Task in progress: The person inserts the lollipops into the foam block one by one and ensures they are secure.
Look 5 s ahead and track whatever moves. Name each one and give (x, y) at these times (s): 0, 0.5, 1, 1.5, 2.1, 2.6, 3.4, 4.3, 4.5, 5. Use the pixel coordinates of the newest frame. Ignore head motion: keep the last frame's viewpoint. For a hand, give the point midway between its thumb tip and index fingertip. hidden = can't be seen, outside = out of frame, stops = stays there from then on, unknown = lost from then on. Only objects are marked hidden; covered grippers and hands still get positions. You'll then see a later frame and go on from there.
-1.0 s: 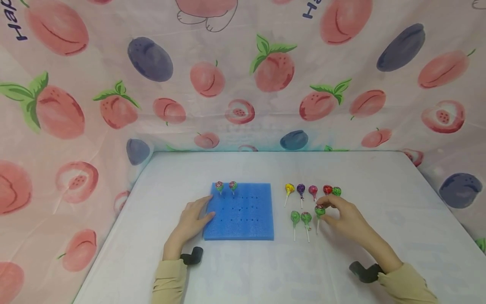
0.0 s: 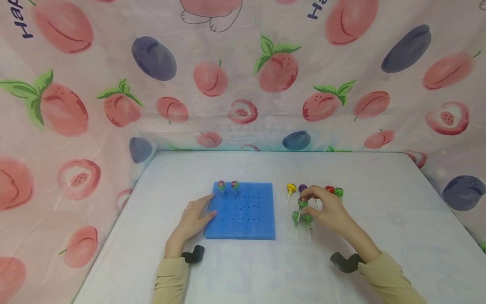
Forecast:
green and red wrapped lollipop: (302, 203) (291, 200) (280, 196) (269, 192) (258, 188) (253, 187) (250, 187) stops
right hand: (303, 203) (291, 200) (279, 195) (269, 191) (258, 187) (253, 186) (250, 188) (250, 186) (251, 187) (262, 189)

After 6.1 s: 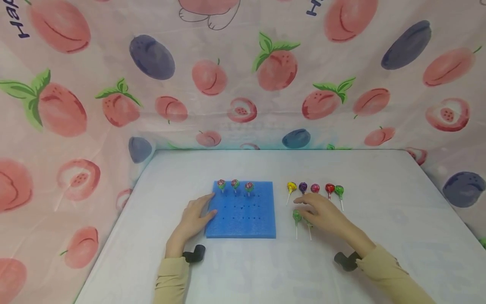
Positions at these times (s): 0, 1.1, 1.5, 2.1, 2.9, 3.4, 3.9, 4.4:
green and red wrapped lollipop: (309, 223) (309, 223) (308, 216) (309, 218) (311, 219) (311, 220) (303, 216) (290, 213)
right hand: (297, 207) (308, 214) (307, 215) (308, 217) (311, 217) (312, 217) (303, 216) (290, 213)

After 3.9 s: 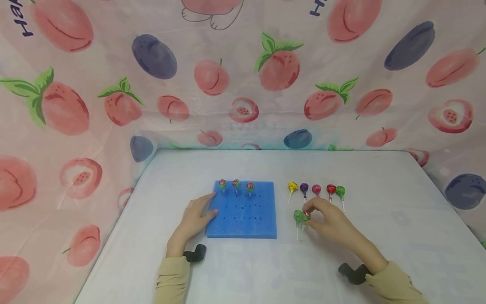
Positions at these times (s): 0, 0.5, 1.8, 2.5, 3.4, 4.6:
green and red wrapped lollipop: (305, 217) (293, 214) (254, 202) (238, 197) (228, 193) (225, 198)
right hand: (305, 216) (293, 213) (255, 202) (239, 198) (230, 197) (226, 201)

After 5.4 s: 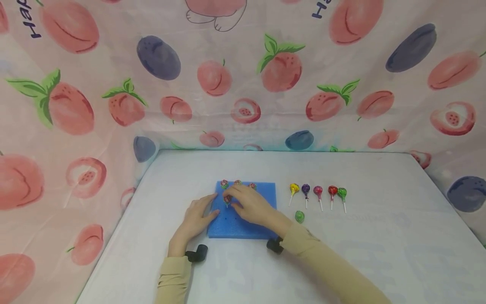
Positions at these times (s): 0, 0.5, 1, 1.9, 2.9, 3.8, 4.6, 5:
right hand: (229, 200) (232, 201) (242, 206) (269, 210) (296, 212) stops

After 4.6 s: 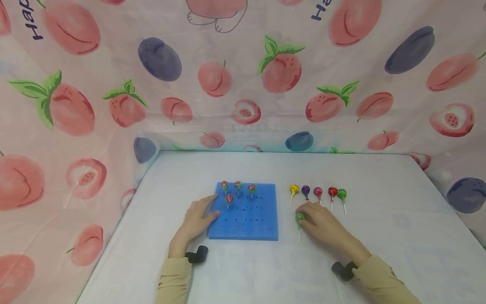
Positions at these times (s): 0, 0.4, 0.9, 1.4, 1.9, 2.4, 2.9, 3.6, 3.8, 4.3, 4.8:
green and red wrapped lollipop: (300, 217) (298, 217) (295, 214) (287, 208) (276, 204) (263, 201) (252, 199) (241, 196) (240, 197) stops
right hand: (298, 217) (297, 216) (293, 214) (285, 208) (275, 204) (263, 201) (251, 199) (241, 198) (240, 198) stops

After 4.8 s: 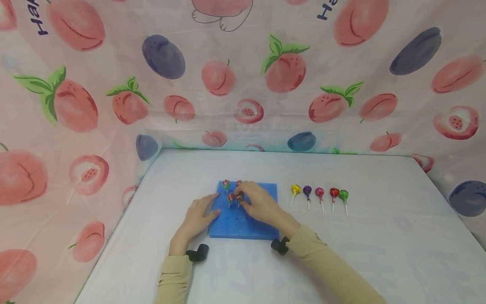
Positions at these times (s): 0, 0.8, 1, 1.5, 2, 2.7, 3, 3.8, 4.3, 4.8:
right hand: (239, 199) (240, 201) (241, 201) (243, 203) (252, 201) (281, 190) (297, 186) (340, 179) (346, 184) (344, 189)

